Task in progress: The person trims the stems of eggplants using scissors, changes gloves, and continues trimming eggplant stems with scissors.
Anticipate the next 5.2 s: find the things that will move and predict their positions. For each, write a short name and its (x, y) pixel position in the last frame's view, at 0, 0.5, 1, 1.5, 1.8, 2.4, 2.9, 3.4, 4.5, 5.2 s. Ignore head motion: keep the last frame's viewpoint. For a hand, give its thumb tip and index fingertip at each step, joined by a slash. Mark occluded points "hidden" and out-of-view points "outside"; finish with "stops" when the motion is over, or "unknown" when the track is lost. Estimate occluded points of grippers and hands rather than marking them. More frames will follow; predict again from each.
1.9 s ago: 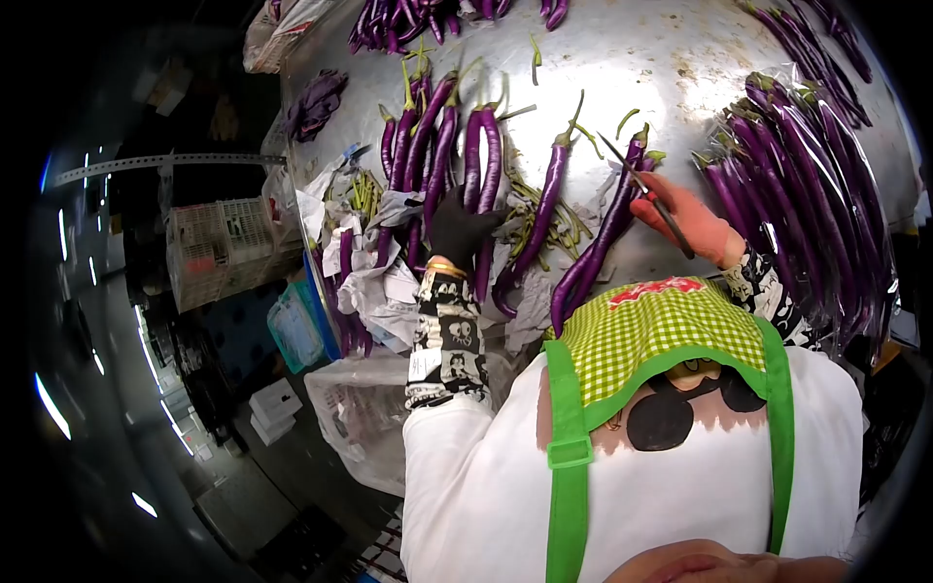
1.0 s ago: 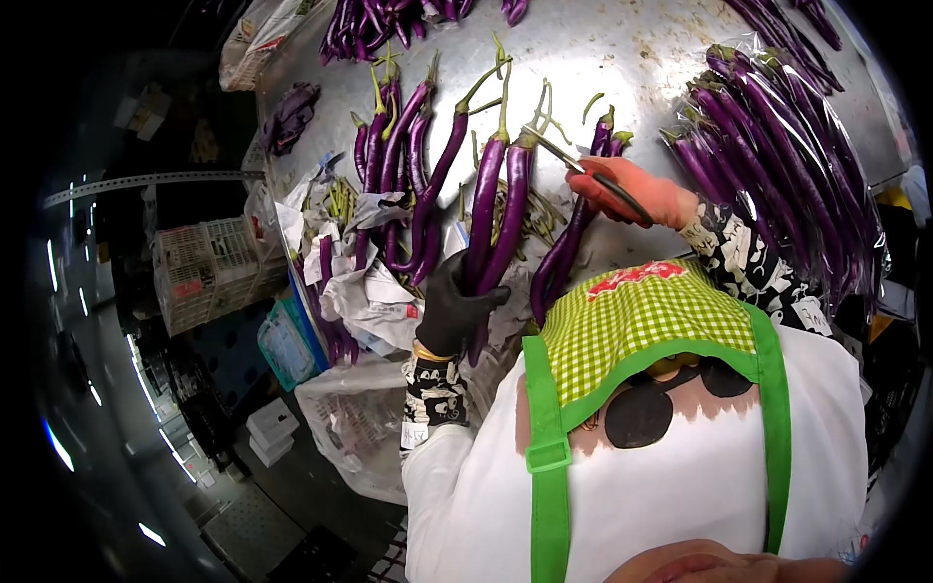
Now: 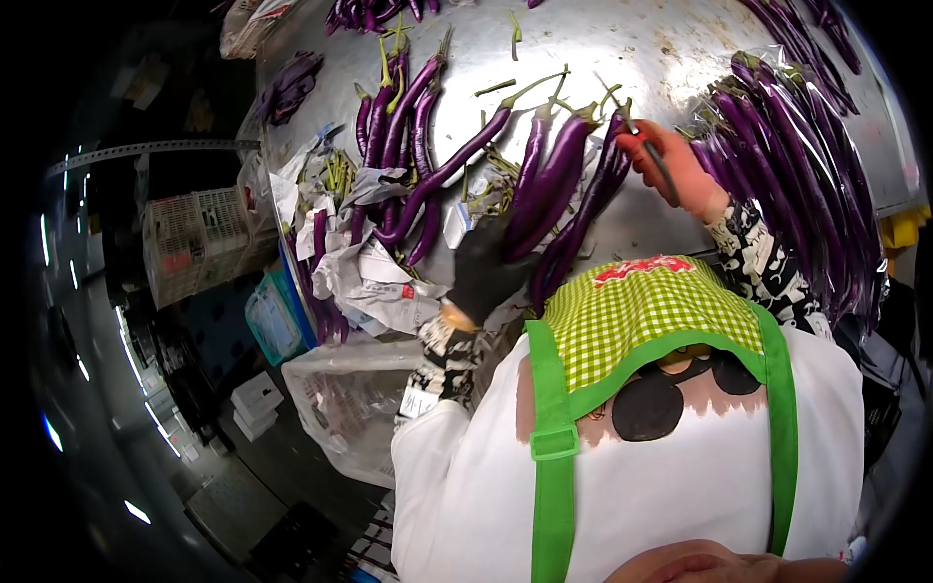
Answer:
red-handled scissors: (649, 150) (660, 141) (616, 140) (647, 163) (667, 168) (664, 179) (665, 177) (666, 180) (664, 181) (673, 187)
long curved eggplant: (449, 168) (452, 162) (509, 148) (564, 178) (587, 191) (548, 204) stops
long eggplant with hooked tip: (532, 153) (532, 153) (532, 153) (532, 153) (532, 153) (523, 169) (496, 172) (472, 172) stops
pair of long thick eggplants: hidden hidden hidden hidden hidden hidden hidden hidden (399, 130) (396, 156)
left hand: (539, 257)/(520, 209) (449, 183)/(430, 173) (468, 201)/(470, 180) (526, 229)/(526, 204) (552, 238)/(549, 214) (519, 205)/(506, 196) (495, 193)/(481, 181) (432, 172)/(371, 148) (411, 158)/(383, 153) (407, 179)/(399, 170)
right hand: (623, 144)/(621, 137) (644, 146)/(642, 150) (596, 153)/(596, 134) (632, 172)/(629, 152) (655, 179)/(653, 173) (661, 197)/(676, 173) (661, 197)/(677, 171) (663, 194)/(678, 171) (663, 197)/(676, 169) (661, 197)/(667, 187)

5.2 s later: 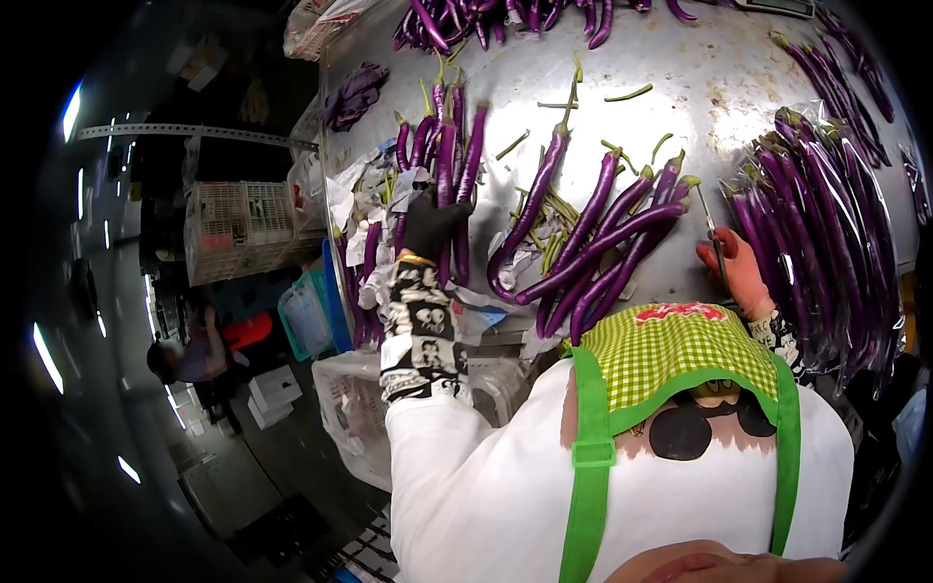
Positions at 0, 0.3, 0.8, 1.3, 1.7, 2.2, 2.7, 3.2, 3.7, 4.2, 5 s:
red-handled scissors: (714, 240) (730, 227) (653, 199) (653, 199) (645, 193) (707, 190) (714, 234) stops
long curved eggplant: (601, 245) (601, 245) (601, 245) (601, 245) (601, 245) (601, 245) (601, 245) (642, 219) hidden hidden hidden
pair of long thick eggplants: (458, 182) (465, 214) (521, 233) (516, 239) (542, 250) (511, 217) (572, 225) (584, 222) hidden hidden hidden
bunch of trimmed eggplants: (627, 259) (627, 259) (627, 259) (627, 259) (627, 259) (627, 259) (618, 247) (626, 234) (608, 158) (577, 16) hidden
left hand: (466, 207)/(459, 196) (464, 240)/(474, 215) (500, 292)/(513, 247) (502, 295)/(513, 247) (509, 308)/(526, 257) (520, 265)/(520, 221) (569, 253)/(564, 204) (586, 263)/(591, 231) (569, 230)/(568, 180) (547, 75)/(564, 65) outside
right hand: (702, 249)/(708, 239) (714, 247)/(710, 226) (637, 216)/(634, 200) (642, 217)/(641, 202) (630, 211)/(626, 198) (684, 199)/(695, 181) (669, 267)/(667, 274) (612, 268)/(608, 260) (598, 243)/(608, 187) (575, 78)/(599, 31) outside

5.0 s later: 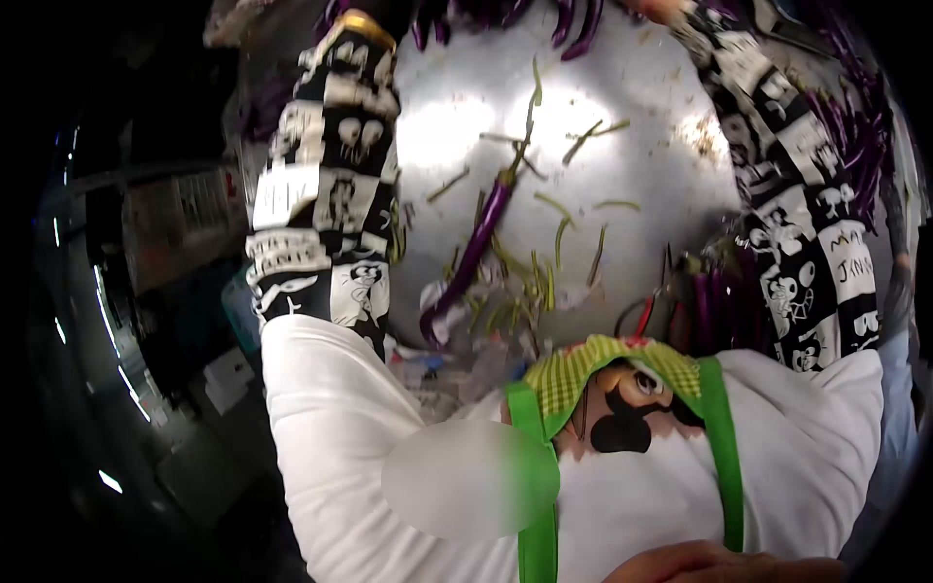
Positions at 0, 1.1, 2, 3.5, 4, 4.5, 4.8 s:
red-handled scissors: (659, 303) (655, 304) (660, 300) (521, 315) (450, 298) (462, 289) (467, 302)
long eggplant with hooked tip: (474, 255) (394, 341) (338, 390) (367, 381) (412, 371) (430, 372) (425, 364)
left hand: outside (376, 314)/(408, 277) (347, 374)/(366, 327) (373, 358)/(389, 311) (441, 387)/(450, 341) (448, 375)/(467, 350) (445, 341)/(464, 340)
right hand: outside (639, 315)/(670, 291) (645, 311)/(674, 292) (498, 359)/(504, 304) (408, 331)/(430, 269) (425, 326)/(444, 270) (437, 336)/(446, 286)

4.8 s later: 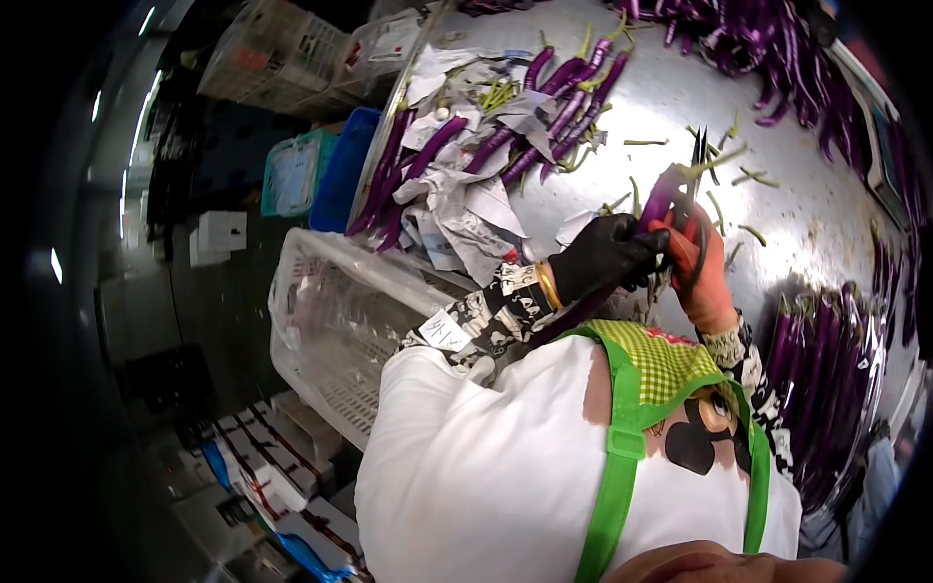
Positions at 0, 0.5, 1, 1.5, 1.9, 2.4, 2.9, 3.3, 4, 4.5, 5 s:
red-handled scissors: (691, 211) (726, 260) (710, 282) hidden hidden hidden hidden hidden hidden (715, 328) (715, 328)
long eggplant with hooked tip: (634, 240) (551, 209) (535, 207) (541, 214) (521, 169) (694, 232) (733, 251) (729, 253) (715, 261) (727, 294) (706, 281)
black rubber glove: hidden hidden hidden hidden hidden hidden hidden hidden (644, 276) (728, 264) (714, 249)
left hand: (653, 234)/(656, 249) (565, 182)/(592, 187) (527, 142)/(559, 166) (535, 146)/(573, 153) (530, 140)/(553, 141) (688, 250)/(703, 213) (708, 307)/(744, 244) (709, 314)/(739, 263) (684, 338)/(719, 257) (635, 279)/(611, 273) (712, 292)/(718, 248)
right hand: (657, 223)/(665, 195) (699, 269)/(706, 255) (699, 299)/(713, 279) (701, 302)/(719, 280) (706, 286)/(718, 275) (724, 251)/(710, 249) (754, 243)/(737, 230) (727, 228)/(716, 234) (721, 229)/(715, 232) (775, 236)/(759, 241) (755, 242)/(709, 222)

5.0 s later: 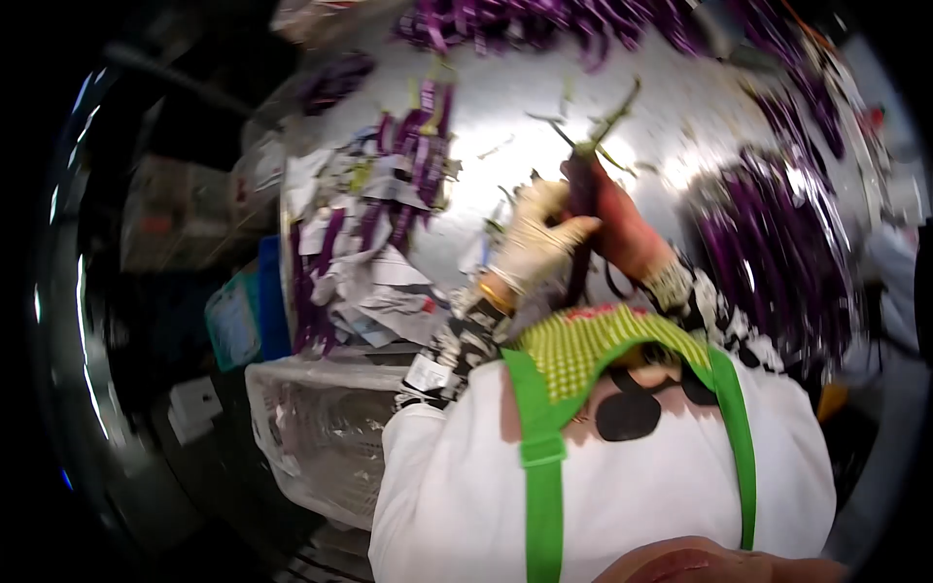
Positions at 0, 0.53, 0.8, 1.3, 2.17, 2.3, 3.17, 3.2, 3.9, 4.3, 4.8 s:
red-handled scissors: (607, 257) (607, 257) (607, 257) (607, 257) (607, 257) (607, 257) (607, 257) (607, 257) (617, 240) (626, 237) (642, 227)
long eggplant with hooked tip: (582, 226) (576, 242) (570, 245) (556, 244) (317, 179) (329, 181) hidden hidden hidden hidden hidden
black rubber glove: (578, 196) (550, 191) (550, 191) (550, 191) (550, 191) (550, 191) (551, 206) (550, 205) (506, 307) stops
long arched eggplant: hidden hidden hidden hidden hidden hidden (385, 170) (385, 170) (398, 153) (490, 182) (530, 203)
left hand: (593, 231)/(578, 193) (595, 216)/(590, 196) (586, 202)/(587, 203) (566, 203)/(571, 210) (323, 190)/(315, 175) (332, 182)/(307, 161) (284, 234)/(280, 206) (296, 236)/(283, 200) (408, 164)/(389, 161) (480, 203)/(475, 175) (494, 225)/(495, 208)
right hand: (600, 165)/(557, 177) (568, 217)/(574, 188) (566, 220)/(572, 190) (587, 184)/(561, 194) (632, 248)/(635, 230) (631, 260)/(641, 230) (584, 210)/(577, 172) (578, 214)/(571, 182) (632, 279)/(639, 238) (634, 268)/(633, 233) (624, 242)/(607, 240)

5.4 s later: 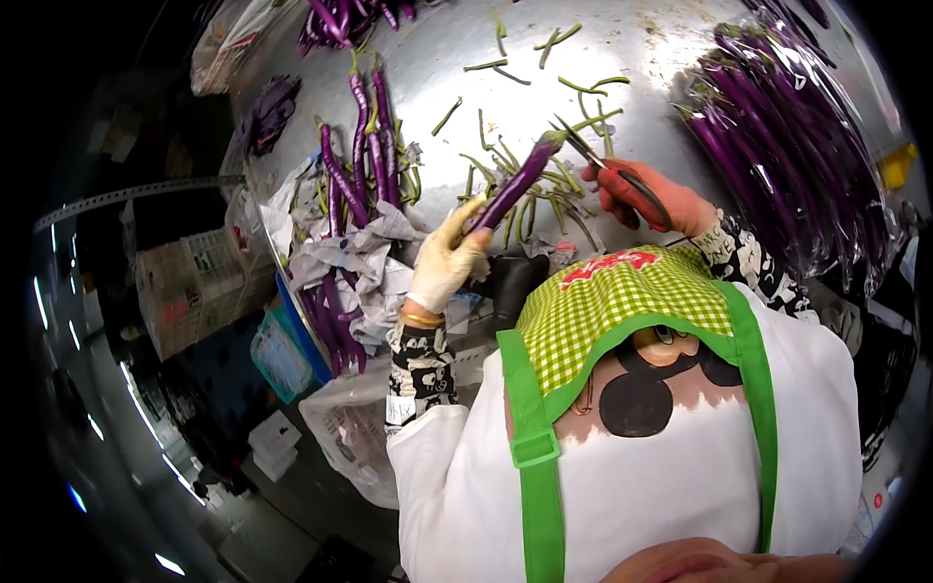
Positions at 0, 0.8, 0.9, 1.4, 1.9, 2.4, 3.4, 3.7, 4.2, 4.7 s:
red-handled scissors: (612, 171) (603, 160) (606, 158) (593, 132) (597, 163) (602, 170) (610, 164) (609, 158) (613, 154) (615, 149)
long arched eggplant: (507, 197) (496, 232) stops
slim purple eggplant: (385, 124) (379, 125) (386, 124) (473, 190) (488, 200) (483, 195) (301, 261) stops
straight purple eggplant: (378, 172) (378, 172) (378, 172) (378, 172) (378, 172) (378, 172) (375, 168) (367, 129) (354, 124) (373, 211)
long wavy eggplant: (359, 131) (359, 131) (359, 131) (359, 131) (359, 131) (359, 131) (359, 131) (359, 131) (365, 92) (398, 176)
left hand: (486, 231)/(482, 212) (392, 164)/(374, 158) (385, 167)/(376, 157) (438, 248)/(435, 223) (450, 239)/(449, 221) (464, 227)/(460, 218) (391, 193)/(371, 187) (389, 131)/(372, 135) (373, 126)/(362, 122) (378, 160)/(416, 151)
right hand: (600, 176)/(590, 193) (603, 175)/(601, 179) (606, 173)/(597, 168) (584, 139)/(571, 148) (593, 168)/(609, 184) (603, 176)/(617, 192) (610, 170)/(621, 188) (611, 168)/(622, 188) (614, 169)/(622, 185) (615, 165)/(605, 169)

